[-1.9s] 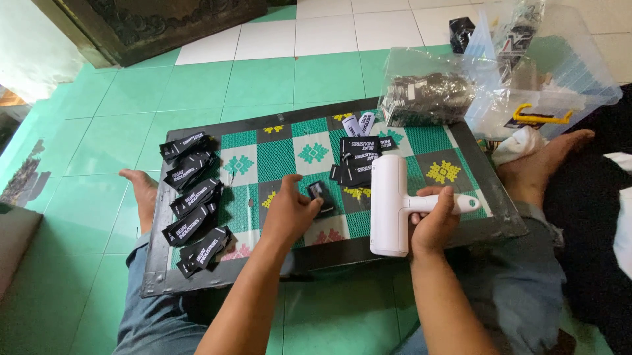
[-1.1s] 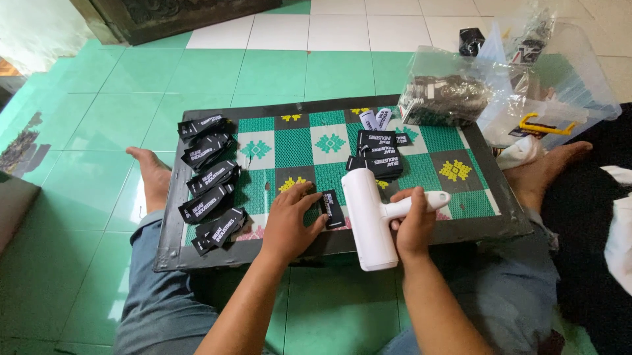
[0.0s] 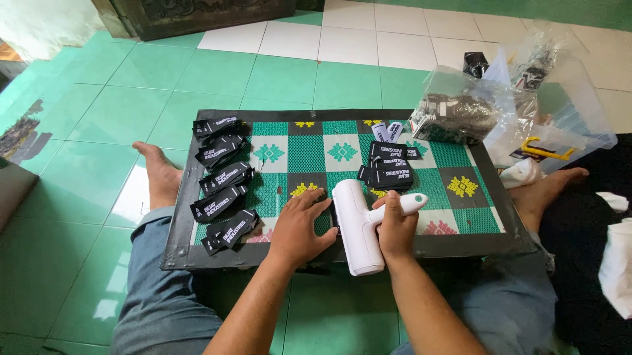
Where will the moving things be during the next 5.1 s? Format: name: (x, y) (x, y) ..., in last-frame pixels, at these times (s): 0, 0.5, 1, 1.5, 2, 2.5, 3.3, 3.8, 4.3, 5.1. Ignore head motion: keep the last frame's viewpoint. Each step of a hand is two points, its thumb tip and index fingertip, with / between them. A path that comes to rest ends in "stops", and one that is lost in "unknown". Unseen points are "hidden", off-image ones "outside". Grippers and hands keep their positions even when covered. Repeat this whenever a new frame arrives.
right hand: (393, 192)/(375, 209) (395, 192)/(376, 209) (394, 195)/(380, 208) (398, 194)/(382, 207) (403, 193)/(380, 204) (404, 191)/(380, 204) (398, 192)/(379, 205) (403, 191)/(380, 204) (401, 192)/(381, 204) (405, 193)/(387, 205)

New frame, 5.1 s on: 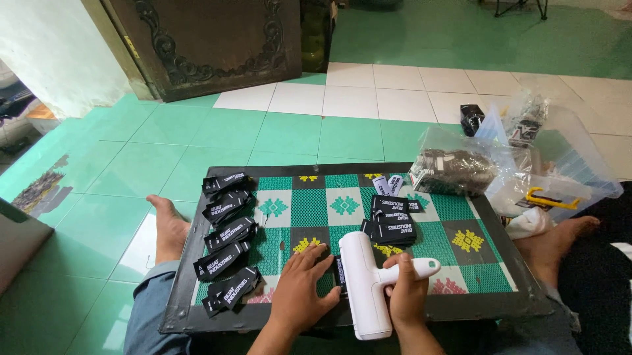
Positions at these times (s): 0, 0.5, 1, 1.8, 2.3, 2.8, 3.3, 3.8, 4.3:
white lint roller: (372, 281) (371, 290) (373, 287) (373, 281) (374, 276) (379, 268) (367, 270) stops
black fabric label with white back: (340, 273) (337, 283) (340, 279) (342, 276) (341, 265) (342, 254) (336, 259) stops
left hand: (340, 288)/(333, 255) (342, 292)/(333, 257) (341, 291)/(335, 261) (342, 290)/(334, 258) (341, 283)/(331, 256) (334, 272)/(340, 261) stops
right hand: (404, 257)/(388, 268) (402, 260)/(386, 273) (401, 254)/(380, 268) (407, 255)/(388, 267) (415, 251)/(387, 262) (423, 244)/(394, 252) (392, 241)/(375, 253) (395, 244)/(378, 255) (400, 243)/(381, 255)

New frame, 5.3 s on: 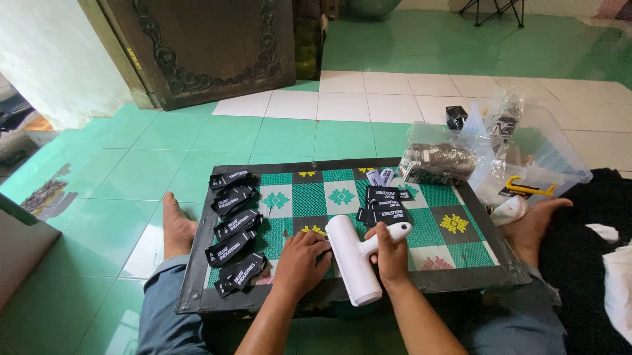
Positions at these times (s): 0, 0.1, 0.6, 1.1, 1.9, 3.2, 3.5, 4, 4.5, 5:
left hand: (331, 254)/(330, 246) (330, 255)/(331, 247) (331, 255)/(331, 245) (328, 255)/(330, 246) (328, 255)/(329, 246) (317, 244)/(319, 237) (331, 254)/(326, 234) stops
right hand: (381, 225)/(369, 239) (383, 225)/(372, 239) (385, 225)/(373, 241) (387, 226)/(372, 240) (381, 225)/(368, 240) (404, 223)/(381, 235) (401, 222)/(376, 236) (380, 222)/(366, 237) stops

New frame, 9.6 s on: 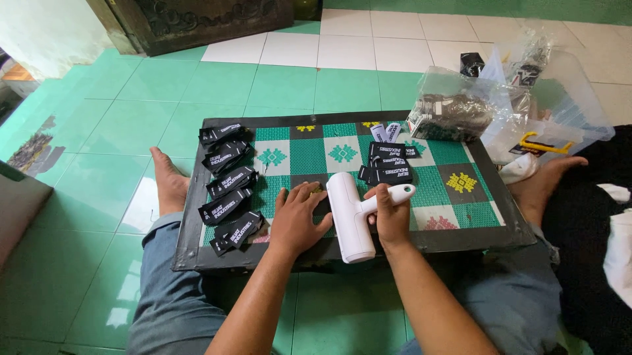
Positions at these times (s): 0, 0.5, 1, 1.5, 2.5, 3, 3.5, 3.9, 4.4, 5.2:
black fabric label with white back: (324, 208) (323, 209) (324, 207) (323, 207) (334, 205) (330, 200) (330, 200) (326, 201) (326, 194) (329, 206)
left hand: (331, 214)/(326, 194) (330, 215)/(326, 195) (331, 215)/(326, 194) (329, 215)/(326, 194) (325, 211)/(328, 206) (328, 211)/(327, 205) (327, 211)/(327, 206) (327, 210)/(327, 204) (316, 208)/(324, 195) (321, 211)/(324, 201)
right hand: (383, 184)/(366, 199) (382, 184)/(365, 198) (381, 184)/(366, 198) (382, 184)/(365, 197) (410, 181)/(382, 192) (389, 182)/(372, 196) (392, 183)/(372, 196) (384, 182)/(366, 196) (403, 181)/(376, 194) (391, 183)/(373, 195)

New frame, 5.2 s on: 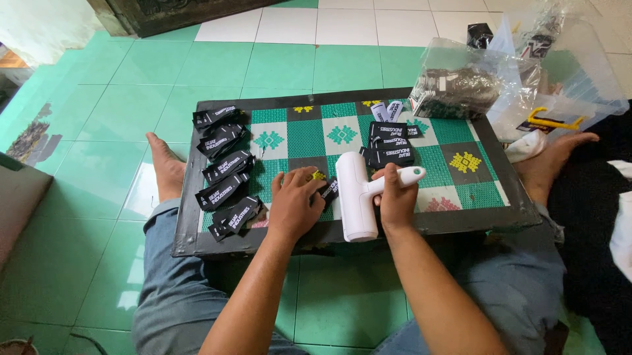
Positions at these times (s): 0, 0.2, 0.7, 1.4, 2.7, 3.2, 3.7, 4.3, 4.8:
black fabric label with white back: (329, 190) (330, 191) (321, 211) (333, 198) stops
left hand: (321, 195)/(324, 185) (334, 211)/(332, 198) (311, 206)/(312, 174) (325, 195)/(326, 178) (329, 205)/(323, 185) (329, 202)/(323, 182) stops
right hand: (393, 165)/(374, 178) (412, 164)/(384, 174) (421, 162)/(389, 172) (417, 162)/(384, 175) (394, 165)/(374, 180) (393, 161)/(375, 178) (398, 160)/(376, 179) (388, 159)/(371, 179) (388, 160)/(373, 179)

